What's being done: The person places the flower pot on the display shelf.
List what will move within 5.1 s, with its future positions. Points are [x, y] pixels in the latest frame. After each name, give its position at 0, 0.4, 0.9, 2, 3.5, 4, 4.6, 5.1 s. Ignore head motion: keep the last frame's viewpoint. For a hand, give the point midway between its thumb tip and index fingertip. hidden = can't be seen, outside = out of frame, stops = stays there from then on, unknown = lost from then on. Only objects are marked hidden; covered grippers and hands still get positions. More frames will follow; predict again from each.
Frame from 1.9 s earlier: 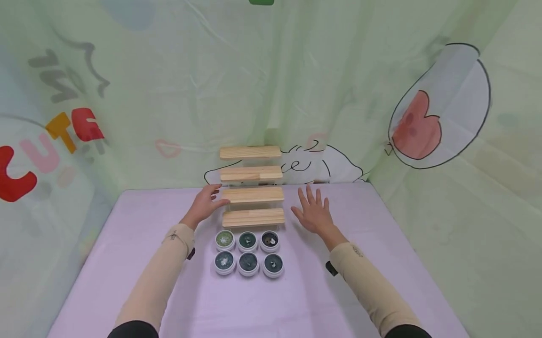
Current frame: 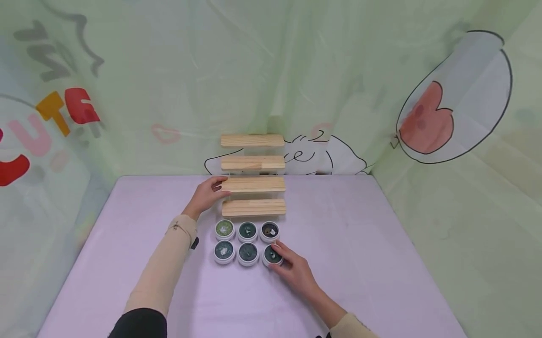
small white flower pot with dark green plant: [273, 255] [273, 255] [274, 248] [266, 179] [251, 139] [248, 137] [238, 135] [239, 135]
right hand: [283, 255] [283, 255] [284, 248] [276, 180] [262, 136] [259, 134] [249, 131] [252, 130]

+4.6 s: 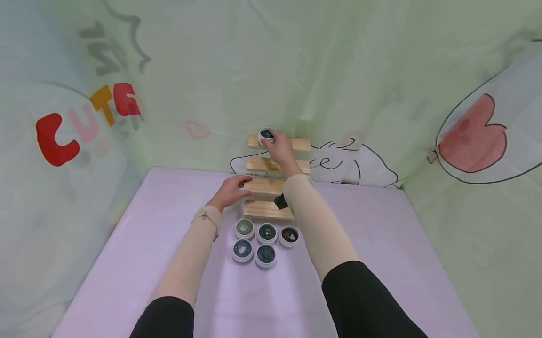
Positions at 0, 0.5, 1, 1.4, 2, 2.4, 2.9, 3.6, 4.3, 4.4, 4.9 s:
right hand: [278, 134] [281, 133] [303, 147] [313, 187] [319, 216] [316, 227] [310, 233] [305, 235] stops

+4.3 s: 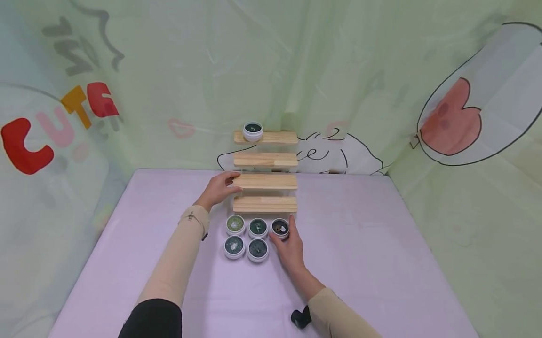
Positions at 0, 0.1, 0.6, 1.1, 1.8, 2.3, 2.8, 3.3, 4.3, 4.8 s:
small white flower pot with dark brownish plant: [280, 228] [280, 229] [283, 228] [287, 222] [292, 187] [294, 161] [290, 145] [286, 137] [281, 134] [280, 133]
right hand: [294, 224] [293, 224] [295, 223] [300, 217] [306, 181] [308, 156] [306, 139] [301, 131] [296, 128] [295, 127]

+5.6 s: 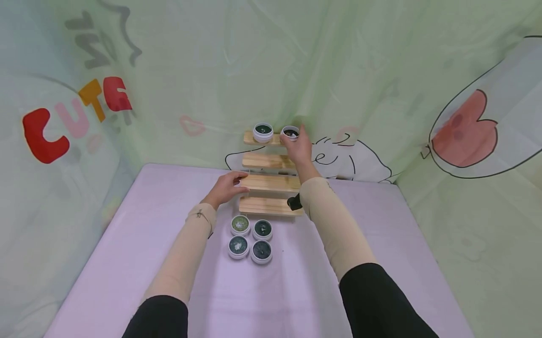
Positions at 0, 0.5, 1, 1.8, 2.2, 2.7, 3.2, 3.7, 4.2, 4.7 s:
right hand: [305, 129] [305, 131] [304, 138] [303, 162] [300, 177] [299, 194] [294, 210] [288, 226] [281, 237] [278, 243]

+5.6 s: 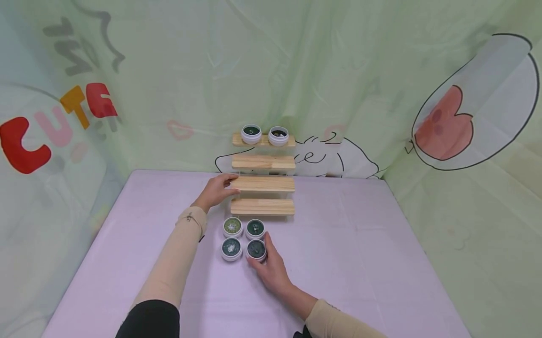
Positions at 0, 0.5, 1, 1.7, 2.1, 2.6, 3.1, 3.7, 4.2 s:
small white flower pot with dark green plant: [256, 250] [259, 251] [262, 241] [267, 210] [268, 192] [264, 175] [256, 164] [252, 158] [251, 156]
right hand: [270, 244] [272, 244] [277, 236] [281, 205] [281, 187] [279, 170] [270, 160] [267, 154] [266, 151]

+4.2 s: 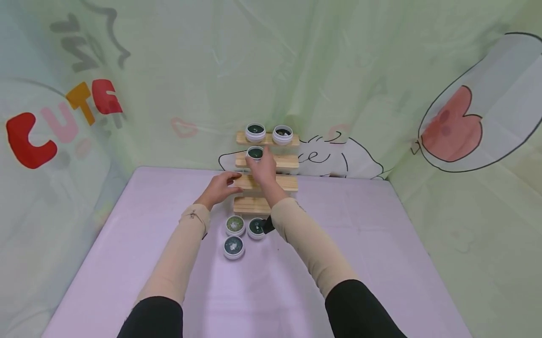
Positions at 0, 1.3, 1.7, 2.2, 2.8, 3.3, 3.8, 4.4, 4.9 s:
right hand: [270, 150] [269, 154] [276, 166] [279, 191] [280, 221] [278, 228] [275, 225] [272, 223] [271, 223]

